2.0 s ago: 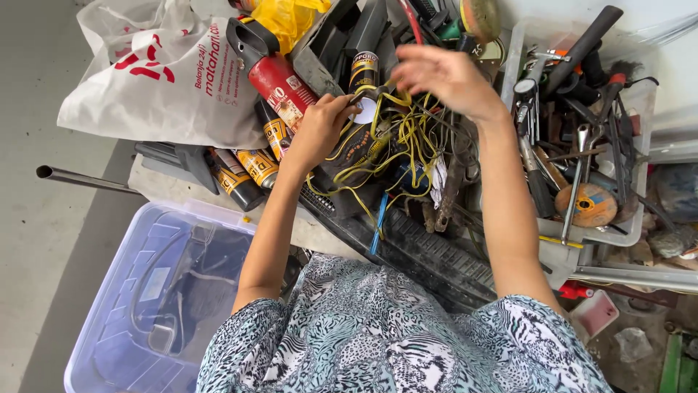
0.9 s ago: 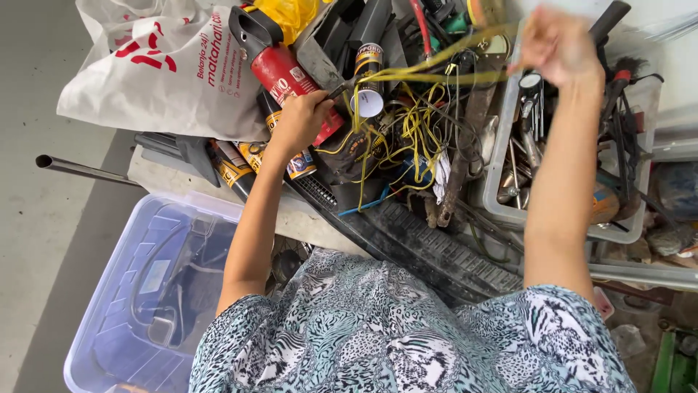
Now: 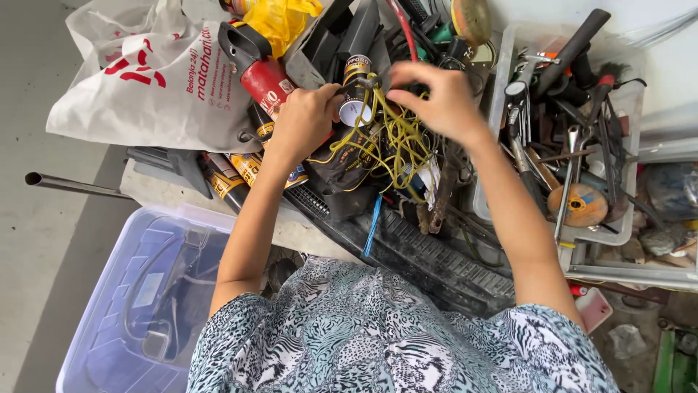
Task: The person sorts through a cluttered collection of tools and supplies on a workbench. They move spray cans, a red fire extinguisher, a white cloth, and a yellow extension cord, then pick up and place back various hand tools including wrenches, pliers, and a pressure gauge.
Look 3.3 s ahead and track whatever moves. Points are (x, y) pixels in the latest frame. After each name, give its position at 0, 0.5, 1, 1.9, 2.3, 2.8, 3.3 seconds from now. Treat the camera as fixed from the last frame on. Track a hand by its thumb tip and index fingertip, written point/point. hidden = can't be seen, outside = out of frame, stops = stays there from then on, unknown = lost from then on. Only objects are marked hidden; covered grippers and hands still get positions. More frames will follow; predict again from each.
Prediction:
yellow cord tied to a bent metal rod: (393, 136) (388, 129) (412, 106) (392, 125) (410, 116) (399, 120) (402, 123)
left hand: (336, 98)/(336, 98) (321, 108)/(322, 110) (306, 104)/(308, 102) (333, 90)/(340, 82) (250, 80)/(260, 71) (304, 67)/(314, 54) (274, 66)/(282, 70)
right hand: (399, 87)/(397, 77) (387, 73)/(381, 77) (544, 20)/(537, 24) (405, 70)/(403, 73) (675, 11)/(667, 3) (429, 66)/(417, 80) (405, 164)/(408, 169)

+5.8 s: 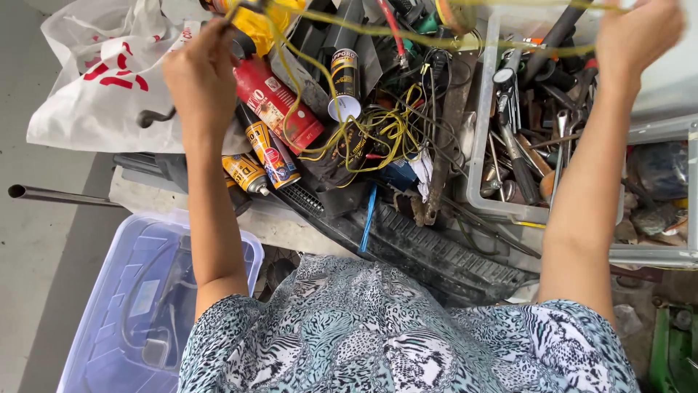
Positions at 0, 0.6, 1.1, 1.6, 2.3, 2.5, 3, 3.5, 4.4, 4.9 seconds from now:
yellow cord tied to a bent metal rod: (376, 109) (376, 133) (427, 67) (408, 67) (379, 87) (391, 74) (386, 98) (352, 75) (352, 72) (358, 95)
left hand: (228, 33)/(238, 30) (348, 96)/(346, 91) (265, 71)/(269, 68) (231, 17)/(234, 28) (260, 88)/(265, 88) (266, 70)/(270, 79) (318, 75)/(320, 62) (184, 64)/(188, 62) (232, 80)/(233, 69) (316, 85)/(317, 75)

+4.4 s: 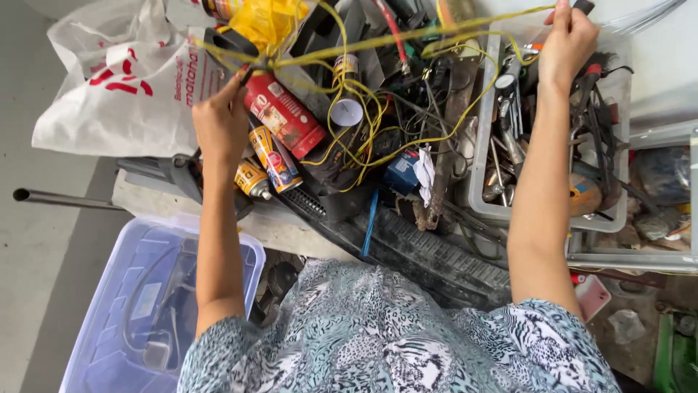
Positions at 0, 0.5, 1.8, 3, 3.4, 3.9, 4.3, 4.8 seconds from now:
yellow cord tied to a bent metal rod: (360, 82) (366, 106) (469, 116) (436, 115) (450, 94) (432, 129) (464, 105) (438, 100)
left hand: (242, 89)/(244, 78) (324, 95)/(326, 85) (374, 87)/(448, 108) (374, 109)/(393, 104) (413, 121)/(411, 97) (420, 54)/(432, 56) (395, 145)/(404, 143) (409, 73)/(407, 67)
right hand: (564, 2)/(547, 22) (368, 96)/(364, 103) (498, 77)/(481, 106) (462, 93)/(460, 102) (478, 92)/(460, 87) (455, 116)/(450, 123) (480, 108)/(479, 101) (469, 102)/(464, 105)

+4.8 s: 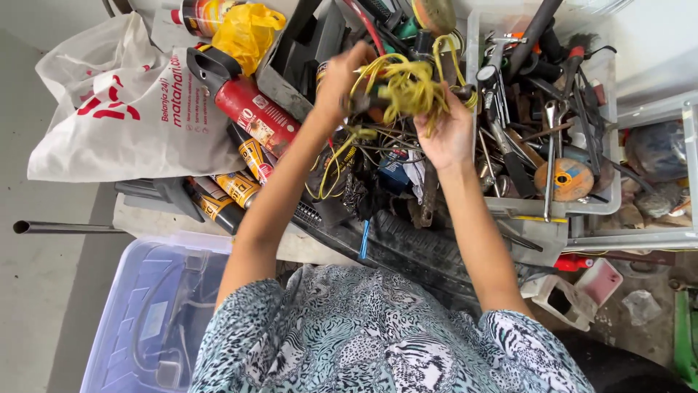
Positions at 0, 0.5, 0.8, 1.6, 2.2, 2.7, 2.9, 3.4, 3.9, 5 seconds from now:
yellow cord tied to a bent metal rod: (409, 90) (404, 109) (400, 121) (415, 109) (444, 124) (442, 110) (455, 137) (439, 107) (400, 85) (397, 111)
silver tire inflator with pressure gauge: (489, 72) (489, 72) (489, 72) (489, 72) (489, 72) (489, 72) (489, 72) (489, 72) (489, 72) (645, 40)
metal file with black handle: (510, 158) (510, 158) (510, 158) (510, 158) (510, 158) (510, 158) (510, 158) hidden hidden (508, 120)
left hand: (378, 67)/(375, 61) (359, 122)/(371, 113) (396, 88)/(401, 89) (394, 65)/(407, 62) (396, 103)/(399, 102) (437, 155)/(437, 153) (441, 133)/(431, 128) (421, 110)/(423, 116) (399, 104)/(392, 99) (530, 141)/(497, 108)
right hand: (438, 88)/(433, 92) (409, 104)/(413, 104) (417, 114)/(422, 117) (438, 98)/(423, 88) (450, 112)/(451, 116) (461, 110)/(463, 107) (458, 117)/(461, 117) (461, 87)/(452, 94) (498, 105)/(493, 107) (637, 27)/(625, 29)

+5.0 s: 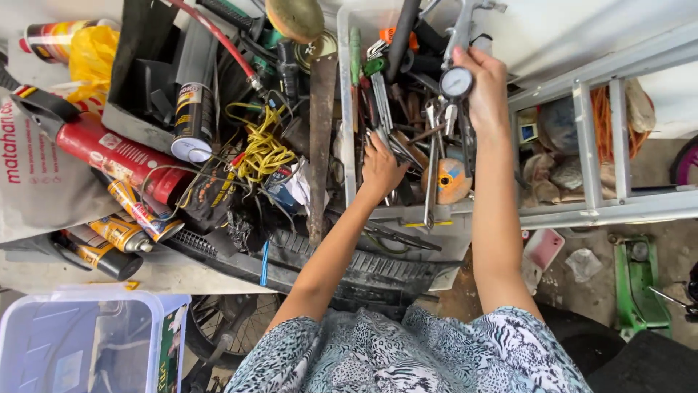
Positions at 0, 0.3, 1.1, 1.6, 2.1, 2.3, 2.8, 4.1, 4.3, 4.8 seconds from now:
silver tire inflator with pressure gauge: (458, 66) (466, 98) (456, 115) (452, 126) (457, 129) (459, 130) (444, 126) (376, 134) (382, 130) (382, 131)
metal file with black handle: (382, 142) (375, 135) (368, 96) (369, 109) (367, 101) (368, 103) (370, 79) (358, 63) stops
long black pliers: (451, 111) (451, 111) (451, 111) (451, 111) (451, 111) (451, 111) (451, 111) (451, 111) (451, 111) (465, 92)
left hand: (409, 159)/(370, 130) (403, 175)/(374, 156) (376, 125)/(358, 102) (392, 173)/(372, 147) (382, 168)/(368, 151) (393, 166)/(376, 147) (369, 108)/(368, 90) (357, 108)/(365, 96) (375, 117)/(385, 98) (359, 136)/(359, 117)
right hand: (452, 51)/(447, 51) (462, 87)/(459, 90) (449, 109)/(448, 107) (449, 119)/(447, 117) (450, 127)/(449, 125) (452, 126)/(451, 125) (439, 121)/(439, 119) (375, 134)/(380, 134) (394, 129)/(401, 123) (465, 135)/(481, 106)

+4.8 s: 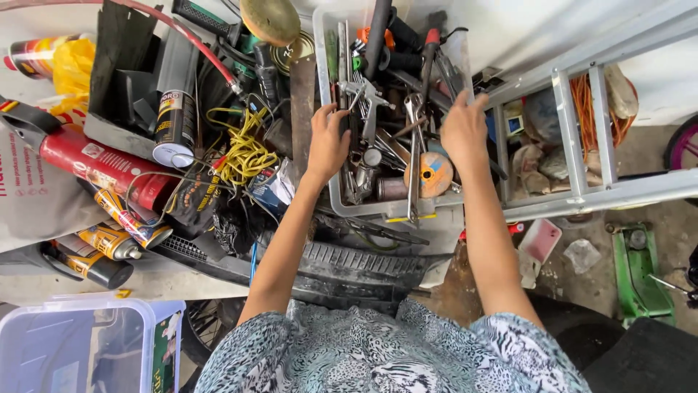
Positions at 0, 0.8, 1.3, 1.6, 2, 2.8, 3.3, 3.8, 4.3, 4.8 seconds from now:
long black pliers: (450, 82) (343, 89) (350, 82) (341, 96) (339, 72) (350, 44) stops
brush with red and black handle: (432, 43) (432, 43) (425, 39) (421, 24) (353, 68) (364, 83) stops
long silver combination wrench: (414, 160) (414, 160) (414, 160) (414, 160) (414, 160) (418, 123) (494, 71) (395, 111) (353, 138) (354, 163)
silver adjustable wrench: hidden hidden (403, 156) (403, 156) (403, 156) (404, 162) (403, 158) (341, 126) (342, 127) (341, 121)
orange grinding disc: (429, 175) (429, 175) (429, 175) (429, 175) (429, 175) (429, 175) (429, 175) (429, 175) (429, 175) (390, 161)
left hand: (348, 131)/(346, 112) (329, 138)/(325, 126) (357, 138)/(351, 112) (343, 123)/(336, 108) (344, 125)/(339, 118) (412, 156)/(397, 155) (405, 153)/(392, 166) (343, 135)/(341, 145) (345, 141)/(340, 145) (358, 125)/(341, 99)
right hand: (453, 126)/(467, 95) (337, 141)/(354, 115) (420, 65)/(430, 74) (418, 60)/(422, 72) (346, 102)/(358, 96) (415, 117)/(420, 113) (500, 58)/(507, 48) (398, 89)/(393, 80) (351, 128)/(353, 120) (387, 173)/(390, 137)

